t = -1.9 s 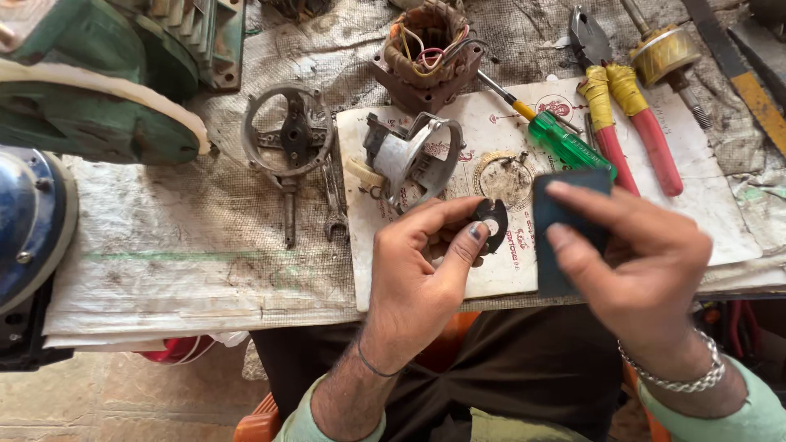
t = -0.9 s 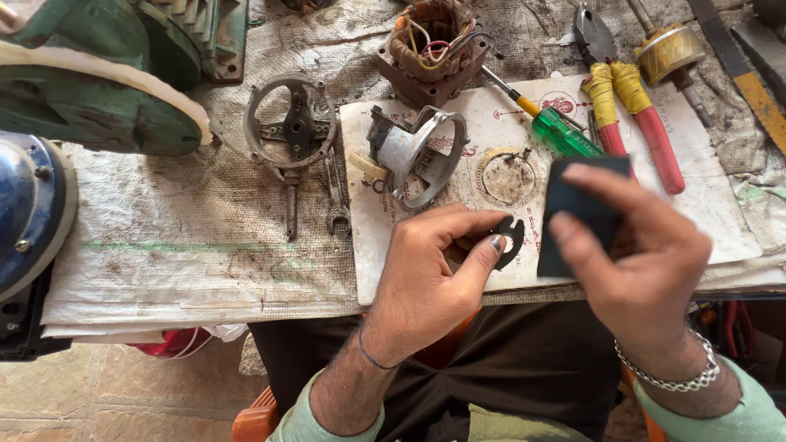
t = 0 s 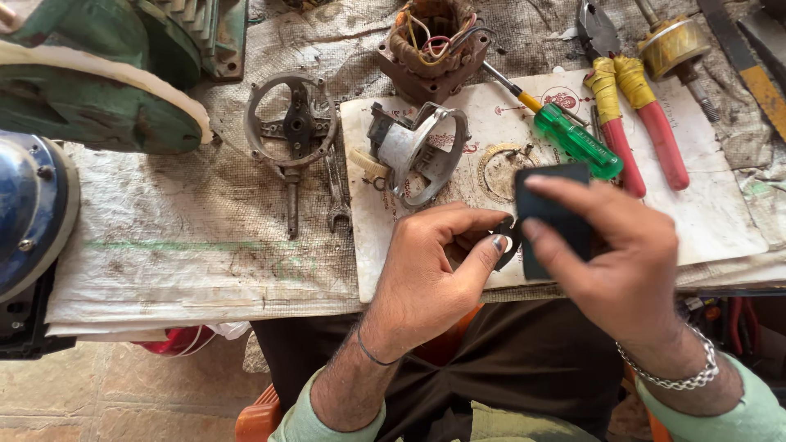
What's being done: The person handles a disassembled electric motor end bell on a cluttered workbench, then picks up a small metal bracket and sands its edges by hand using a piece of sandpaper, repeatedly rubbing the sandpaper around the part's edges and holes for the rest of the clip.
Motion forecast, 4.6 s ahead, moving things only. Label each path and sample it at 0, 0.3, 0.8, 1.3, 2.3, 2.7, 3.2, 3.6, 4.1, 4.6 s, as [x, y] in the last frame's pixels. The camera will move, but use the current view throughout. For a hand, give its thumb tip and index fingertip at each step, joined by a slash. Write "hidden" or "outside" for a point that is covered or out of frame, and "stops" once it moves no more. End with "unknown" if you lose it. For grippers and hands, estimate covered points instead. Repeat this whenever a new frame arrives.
small black notched metal bracket: [505, 242] [507, 241] [509, 240] [498, 219] [496, 230] [498, 229] [493, 228] [492, 227] [494, 228] [495, 233]
blue-backed grey sandpaper piece: [554, 221] [578, 207] [581, 204] [553, 217] [549, 230] [553, 228] [543, 228] [541, 233] [543, 233] [583, 214]
left hand: [503, 243]/[509, 221] [503, 243]/[510, 221] [503, 243]/[514, 220] [496, 228]/[492, 165] [497, 233]/[475, 204] [497, 230]/[476, 203] [495, 229]/[470, 209] [492, 227]/[467, 209] [495, 232]/[471, 215] [490, 231]/[465, 220]
right hand: [542, 223]/[552, 179] [547, 218]/[561, 173] [547, 214]/[563, 169] [534, 228]/[543, 183] [535, 228]/[548, 194] [528, 228]/[536, 191] [527, 230]/[533, 193] [522, 236]/[520, 197] [522, 231]/[522, 192] [555, 215]/[568, 173]

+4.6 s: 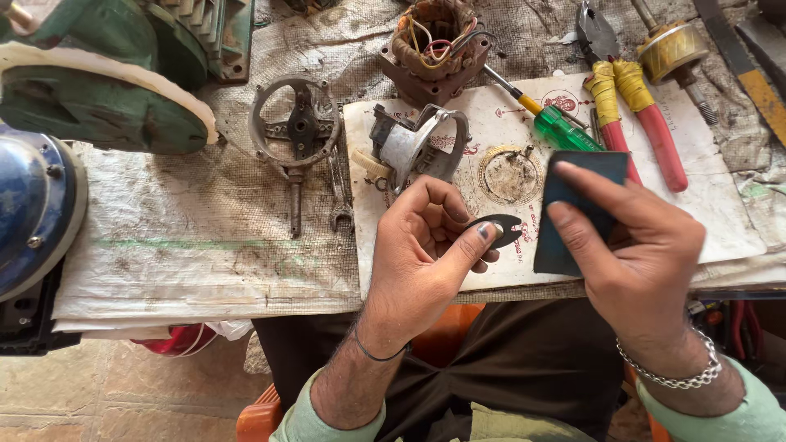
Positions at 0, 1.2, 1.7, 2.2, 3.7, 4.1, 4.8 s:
small black notched metal bracket: [494, 231] [506, 217] [503, 236] [502, 239] [496, 225] [501, 231] [511, 218]
blue-backed grey sandpaper piece: [580, 212] [562, 227] [553, 228] [551, 229] [561, 247] [560, 232] [558, 240]
left hand: [488, 229]/[464, 218] [505, 226]/[512, 224] [503, 230]/[498, 239] [503, 234]/[500, 237] [489, 217]/[488, 224] [496, 220]/[497, 230] [519, 234]/[518, 208]
right hand: [553, 213]/[566, 172] [541, 235]/[547, 197] [529, 234]/[530, 195] [527, 234]/[526, 197] [543, 246]/[541, 218] [543, 231]/[584, 147] [536, 226]/[541, 193]

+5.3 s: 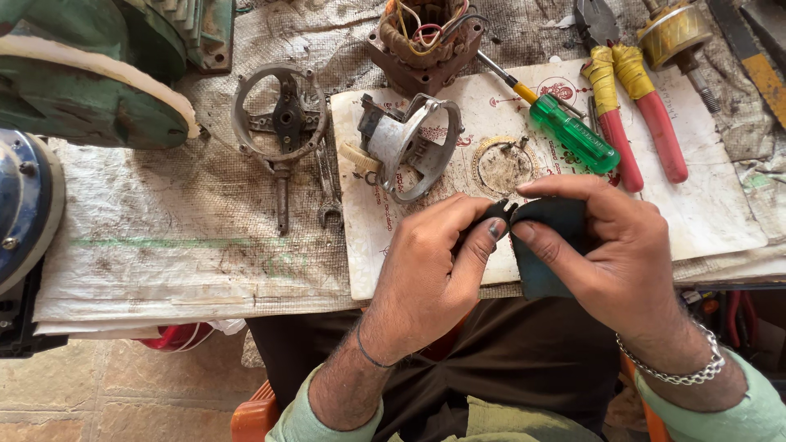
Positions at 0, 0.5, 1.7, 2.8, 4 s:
small black notched metal bracket: [496, 221] [513, 235] [514, 225] [494, 227] [496, 225]
blue-backed grey sandpaper piece: [549, 243] [560, 241] [568, 247] [547, 256] [547, 262]
left hand: [497, 227]/[496, 221] [519, 245]/[513, 228] [516, 239]/[508, 229] [493, 224]/[480, 233] [489, 218]/[479, 233]
right hand: [523, 231]/[529, 192] [535, 220]/[542, 184] [551, 218]/[568, 181] [528, 233]/[533, 203] [524, 234]/[538, 207]

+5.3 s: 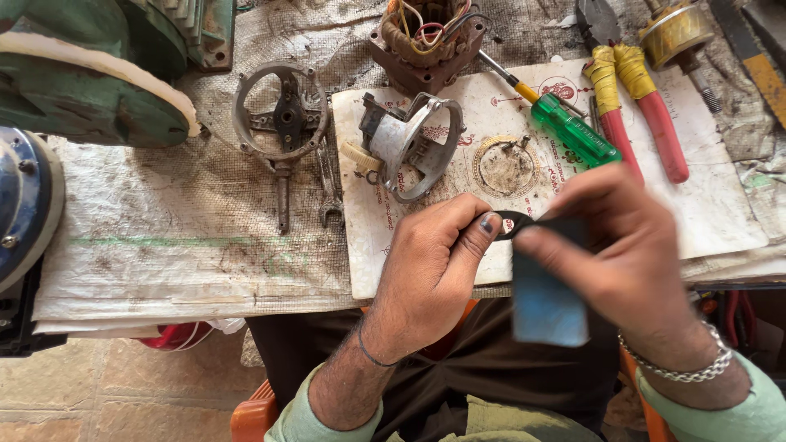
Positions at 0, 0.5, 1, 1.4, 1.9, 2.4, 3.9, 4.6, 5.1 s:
small black notched metal bracket: [507, 225] [518, 220] [516, 228] [512, 222] [512, 222] [488, 205] [488, 197] [482, 193] [482, 192]
blue-backed grey sandpaper piece: [550, 275] [560, 261] [561, 257] [560, 260] [561, 268] [553, 250] [542, 263] [554, 273] [555, 269]
left hand: [495, 222]/[490, 228] [504, 236]/[510, 211] [505, 242]/[507, 222] [499, 239]/[505, 219] [502, 237]/[504, 218] [477, 221]/[492, 170] [472, 209]/[485, 172] [466, 207]/[473, 173] [469, 207]/[472, 171]
right hand: [528, 241]/[552, 208] [547, 224]/[582, 176] [541, 222]/[594, 161] [539, 223]/[593, 159] [534, 234]/[573, 164] [552, 214]/[573, 194] [535, 286]/[575, 276] [560, 250]/[592, 259] [527, 262]/[586, 249]

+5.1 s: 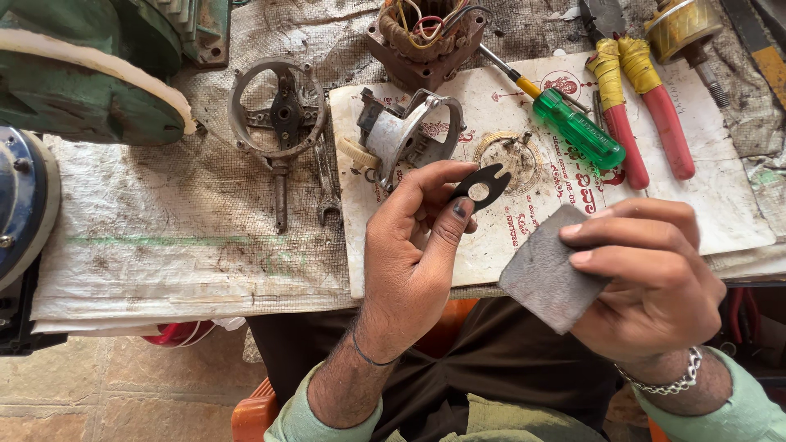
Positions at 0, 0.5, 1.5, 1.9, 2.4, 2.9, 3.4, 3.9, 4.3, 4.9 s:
small black notched metal bracket: [480, 190] [481, 191] [483, 194] [480, 196] [503, 214] [503, 222] [530, 170] [503, 199] [502, 195] [503, 192]
blue-backed grey sandpaper piece: [555, 269] [566, 235] [605, 190] [552, 157] [574, 177] [558, 186] [585, 154] [556, 196] [567, 208] [557, 233]
left hand: [467, 205]/[470, 169] [468, 206]/[471, 168] [473, 208]/[481, 162] [469, 213]/[481, 162] [490, 228]/[508, 181] [491, 237]/[508, 200] [529, 188]/[535, 154] [510, 205]/[517, 180] [509, 209]/[514, 188] [504, 208]/[511, 185]
right hand: [527, 262]/[587, 248] [511, 248]/[581, 195] [564, 234]/[593, 228] [547, 238]/[573, 198] [552, 219]/[596, 143] [540, 218]/[552, 181] [558, 185]/[565, 151] [537, 210]/[548, 175] [538, 217]/[548, 184] [539, 216]/[545, 195]

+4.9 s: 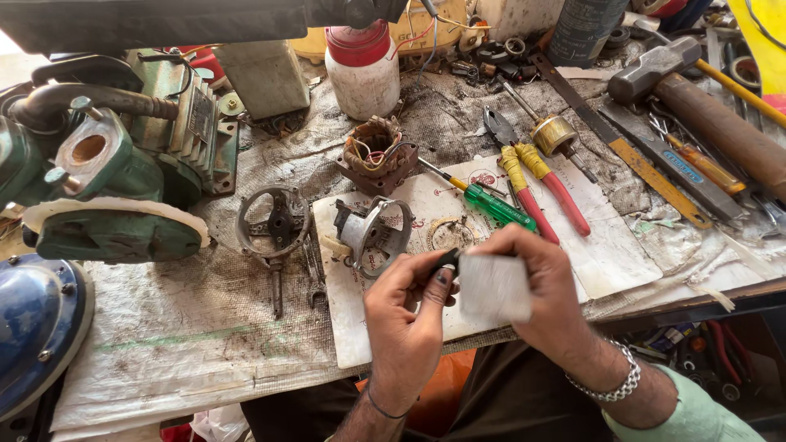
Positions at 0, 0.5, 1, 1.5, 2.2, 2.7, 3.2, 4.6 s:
blue-backed grey sandpaper piece: [494, 287] [506, 279] [500, 288] [498, 290] [506, 289] [507, 292] [516, 294] [514, 302]
left hand: [447, 273]/[449, 256] [451, 273]/[453, 257] [450, 275]/[451, 257] [452, 275]/[456, 257] [452, 273]/[454, 257] [453, 273]/[458, 257] [460, 275]/[467, 256] [455, 271]/[458, 276]
right hand: [479, 277]/[478, 260] [477, 277]/[482, 259] [469, 295]/[479, 263] [470, 293]/[480, 263] [475, 296]/[486, 259] [476, 283]/[487, 256] [477, 274]/[492, 260] [480, 285]/[495, 264]

